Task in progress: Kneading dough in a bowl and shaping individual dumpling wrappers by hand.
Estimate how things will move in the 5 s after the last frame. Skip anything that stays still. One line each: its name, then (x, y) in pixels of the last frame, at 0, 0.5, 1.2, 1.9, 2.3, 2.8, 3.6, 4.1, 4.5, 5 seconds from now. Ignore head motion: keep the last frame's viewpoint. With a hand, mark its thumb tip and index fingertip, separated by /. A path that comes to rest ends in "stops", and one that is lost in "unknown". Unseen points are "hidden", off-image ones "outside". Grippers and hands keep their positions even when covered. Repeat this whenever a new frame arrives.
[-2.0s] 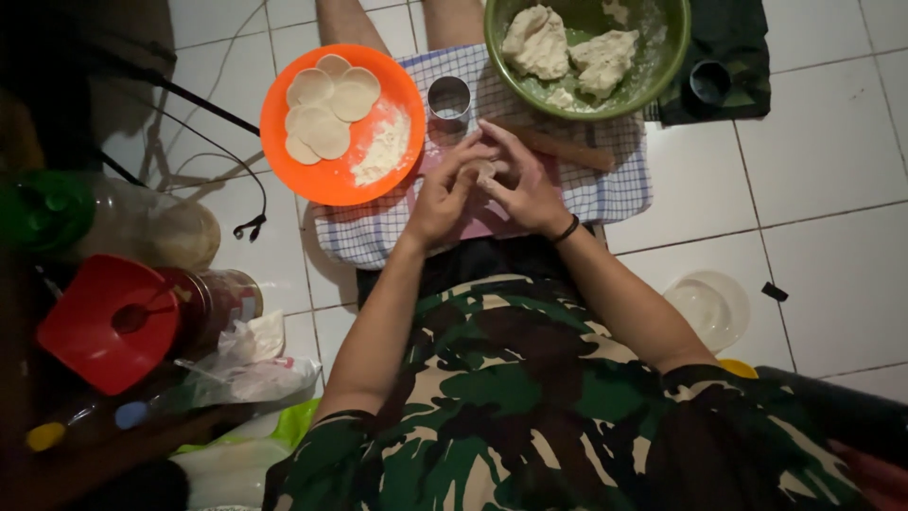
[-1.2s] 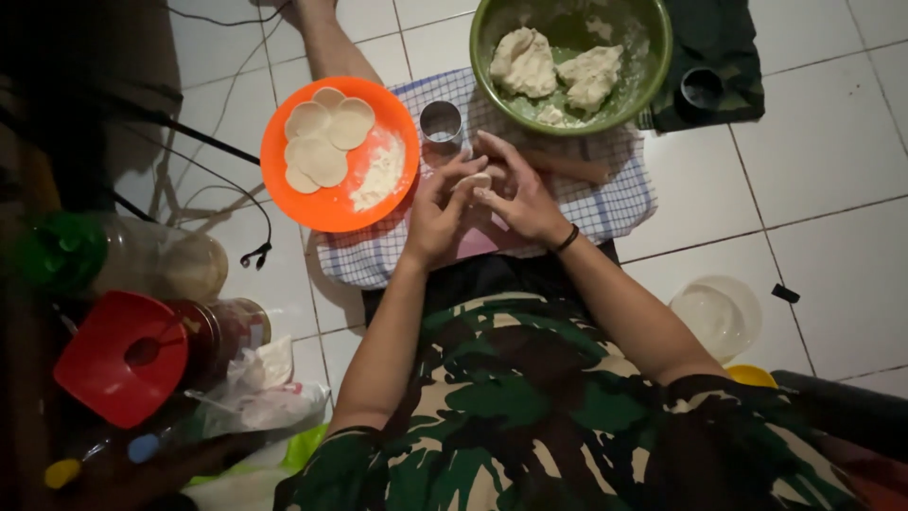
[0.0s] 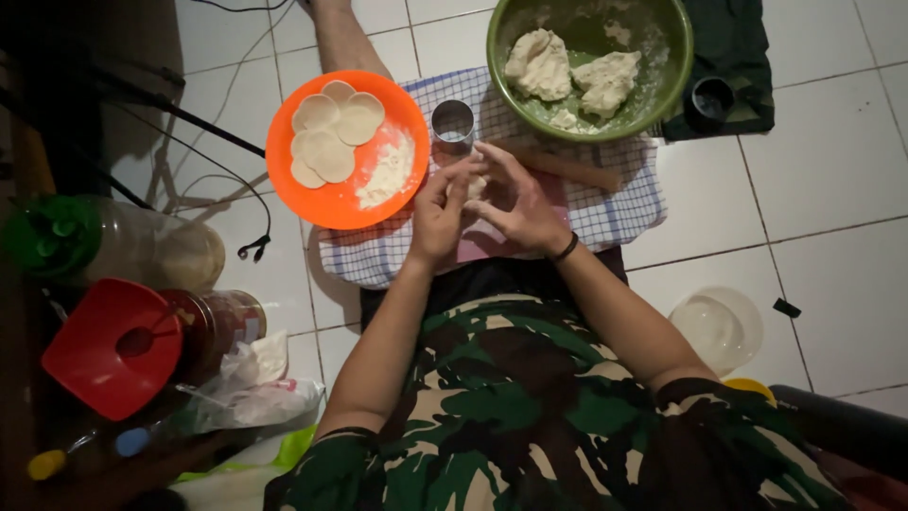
left hand: (466, 176)/(482, 166) (478, 184)/(488, 166) (471, 181)/(472, 165) (471, 175)/(472, 155) (460, 179)/(460, 141) (469, 182)/(480, 165) (462, 176)/(476, 156) (458, 175)/(469, 163) (474, 183)/(476, 152) (483, 188)/(486, 177)
right hand: (460, 211)/(469, 146) (471, 198)/(480, 143) (468, 203)/(468, 155) (459, 204)/(467, 146) (478, 185)/(496, 128) (475, 190)/(486, 138) (461, 204)/(472, 148) (458, 201)/(474, 142) (465, 199)/(475, 148) (471, 206)/(468, 150)

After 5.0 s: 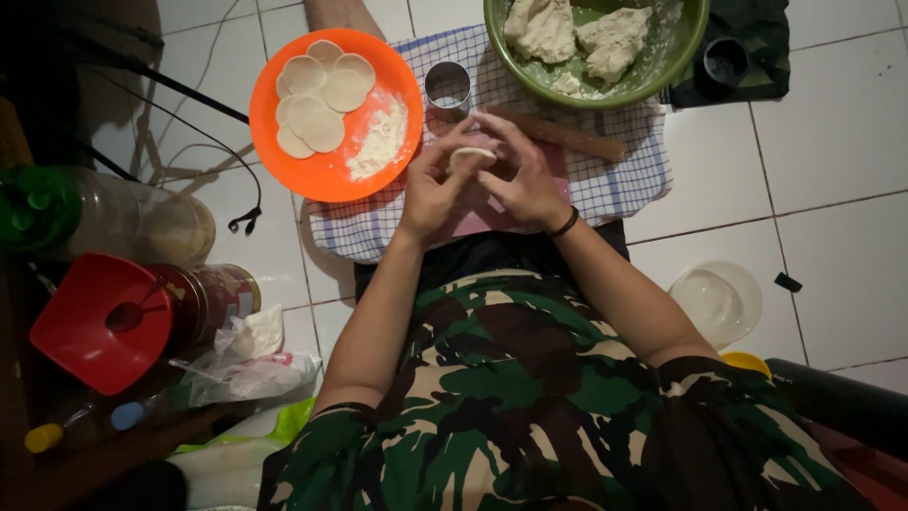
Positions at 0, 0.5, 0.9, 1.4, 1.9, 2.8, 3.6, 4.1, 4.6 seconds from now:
left hand: (484, 158)/(486, 146) (482, 156)/(474, 133) (483, 161)/(468, 129) (478, 156)/(466, 142) (486, 159)/(467, 135) (476, 152)/(467, 131) (469, 141)/(467, 131) (473, 146)/(470, 135) (476, 146)/(471, 137)
right hand: (471, 178)/(468, 117) (468, 186)/(461, 121) (468, 175)/(469, 123) (472, 179)/(470, 121) (464, 184)/(462, 123) (550, 165)/(549, 143) (531, 155)/(535, 145) (521, 124)/(502, 107) (468, 172)/(471, 161)

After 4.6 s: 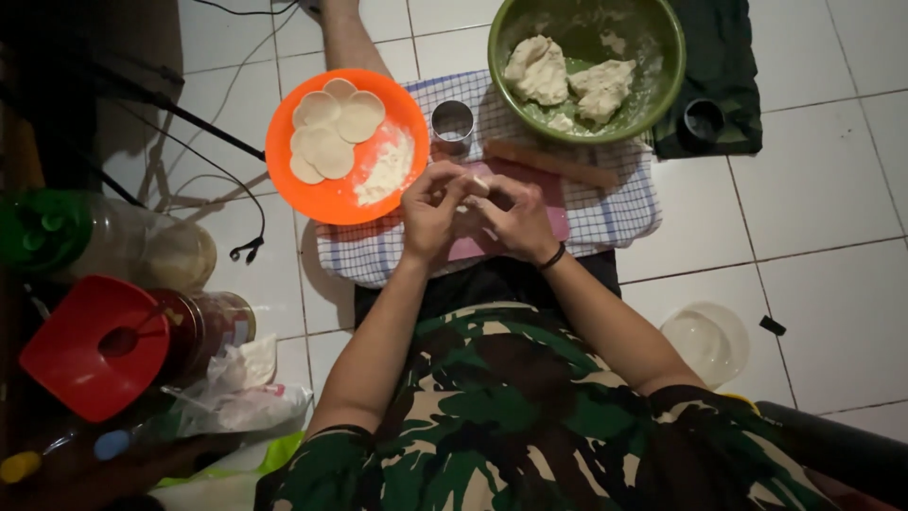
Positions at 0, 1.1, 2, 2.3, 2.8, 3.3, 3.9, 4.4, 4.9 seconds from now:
left hand: (473, 178)/(468, 170) (481, 186)/(482, 189) (466, 175)/(481, 184) (467, 171)/(472, 162) (467, 174)/(475, 149) (471, 179)/(490, 176) (477, 181)/(489, 187) (484, 188)/(487, 190) (495, 198)/(490, 188)
right hand: (465, 202)/(469, 192) (469, 203)/(468, 183) (464, 205)/(470, 183) (485, 178)/(485, 172) (478, 199)/(482, 178) (481, 201)/(482, 192) (472, 202)/(479, 192) (474, 210)/(473, 195) (474, 202)/(475, 210)

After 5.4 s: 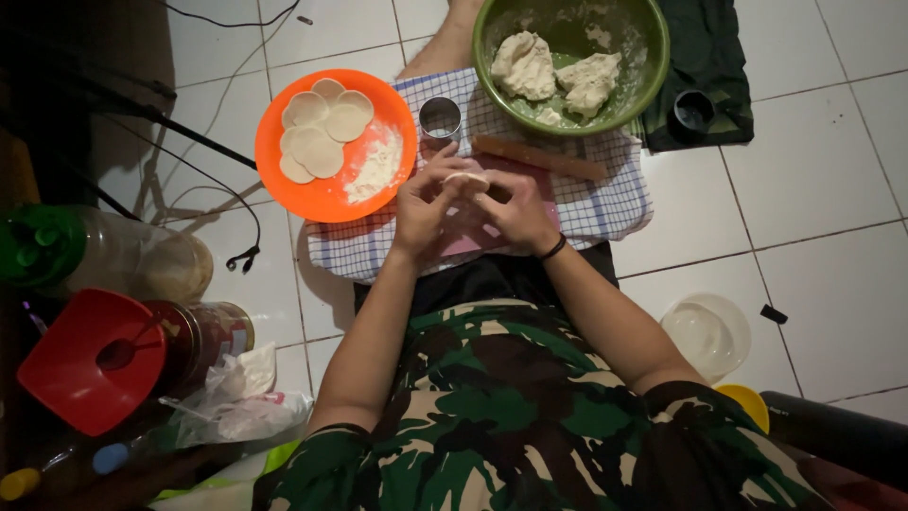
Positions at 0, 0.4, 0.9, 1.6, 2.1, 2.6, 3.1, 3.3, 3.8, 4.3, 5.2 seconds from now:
left hand: (465, 180)/(468, 181) (473, 184)/(471, 183) (486, 196)/(482, 187) (468, 186)/(456, 175) (479, 192)/(461, 155) (466, 182)/(452, 155) (448, 170)/(435, 148) (458, 174)/(451, 155) (472, 187)/(457, 157) (463, 179)/(446, 154) (479, 196)/(459, 176)
right hand: (471, 199)/(469, 189) (458, 214)/(453, 196) (465, 216)/(466, 210) (469, 203)/(466, 187) (468, 204)/(467, 193) (465, 204)/(466, 195) (463, 195)/(468, 186) (464, 197)/(469, 192) (462, 203)/(467, 200) (464, 195)/(466, 188) (463, 207)/(461, 205)

